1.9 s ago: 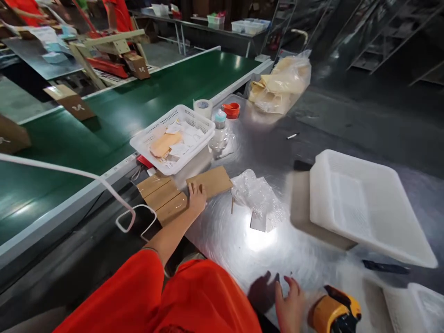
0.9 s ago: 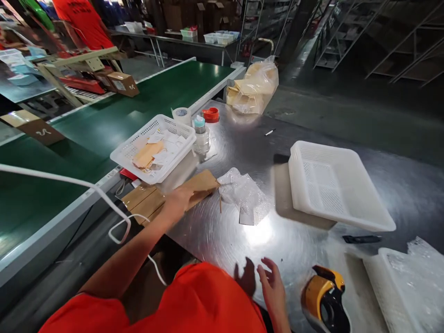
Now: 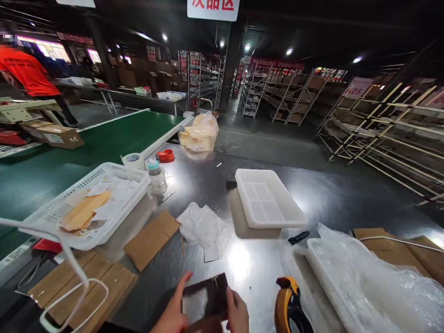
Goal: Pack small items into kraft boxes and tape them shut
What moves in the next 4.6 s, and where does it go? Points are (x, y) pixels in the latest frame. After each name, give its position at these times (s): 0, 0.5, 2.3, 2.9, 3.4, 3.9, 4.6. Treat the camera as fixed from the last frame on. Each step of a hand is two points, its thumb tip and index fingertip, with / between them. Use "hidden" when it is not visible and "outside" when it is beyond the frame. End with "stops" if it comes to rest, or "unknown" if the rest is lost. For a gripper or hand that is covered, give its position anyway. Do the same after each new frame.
small kraft box: (205, 302) (200, 309) (194, 306) (203, 302) (204, 303) (203, 305) (194, 299)
bubble wrap pouch: (212, 232) (212, 232) (212, 232) (212, 232) (205, 230) (205, 307) (201, 330)

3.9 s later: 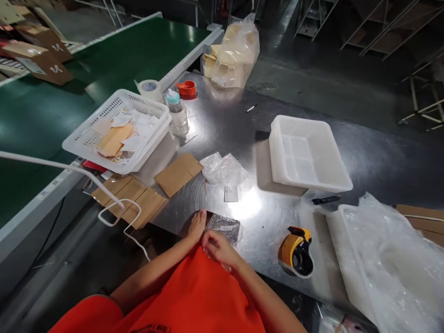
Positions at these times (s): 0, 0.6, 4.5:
bubble wrap pouch: (223, 232) (218, 242) hidden
left hand: (202, 212)/(205, 211) (203, 212)/(207, 211) (211, 227)/(211, 214)
right hand: (206, 245)/(205, 247) (221, 225)/(218, 226) (231, 233)/(232, 230)

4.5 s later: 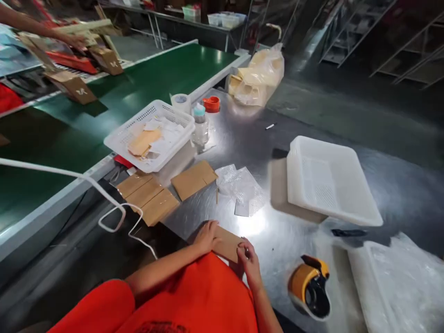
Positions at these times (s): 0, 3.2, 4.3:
small kraft box: (228, 244) (222, 249) (220, 254)
yellow tape dispenser: (310, 287) (234, 242) (240, 252)
left hand: (219, 238)/(220, 224) (215, 237)/(218, 231) (222, 227)/(220, 236)
right hand: (239, 248)/(239, 245) (249, 247)/(246, 258) (245, 250)/(253, 264)

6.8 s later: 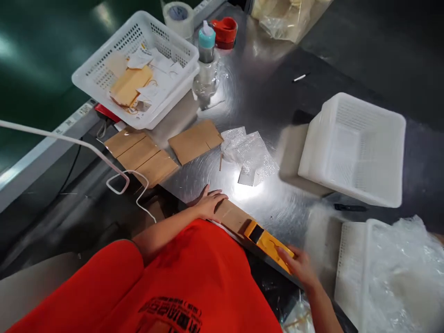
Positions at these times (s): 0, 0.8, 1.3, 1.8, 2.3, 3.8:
small kraft box: (232, 217) (227, 217) (229, 216) (233, 218) (195, 199) (207, 201)
yellow tape dispenser: (249, 231) (269, 249) (282, 261) (272, 247) (227, 209) (232, 214)
left hand: (222, 223)/(228, 199) (241, 237)/(249, 215) (238, 235)/(251, 217) (239, 236)/(252, 217) (195, 217)/(202, 184) (200, 209)/(211, 188)

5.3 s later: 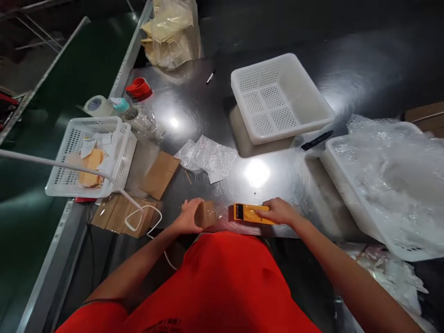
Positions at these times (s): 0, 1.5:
small kraft box: (203, 215) (202, 203)
yellow tape dispenser: (251, 214) (219, 202)
left hand: (205, 228)/(206, 201) (209, 214)/(211, 191)
right hand: (257, 211)/(266, 216) (218, 191)/(231, 191)

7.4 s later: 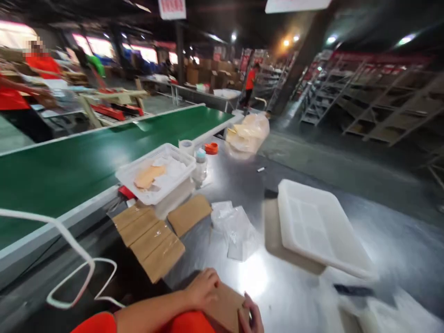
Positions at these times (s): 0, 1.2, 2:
left hand: (215, 302)/(219, 290) (217, 267)/(216, 289) (212, 275)/(215, 279)

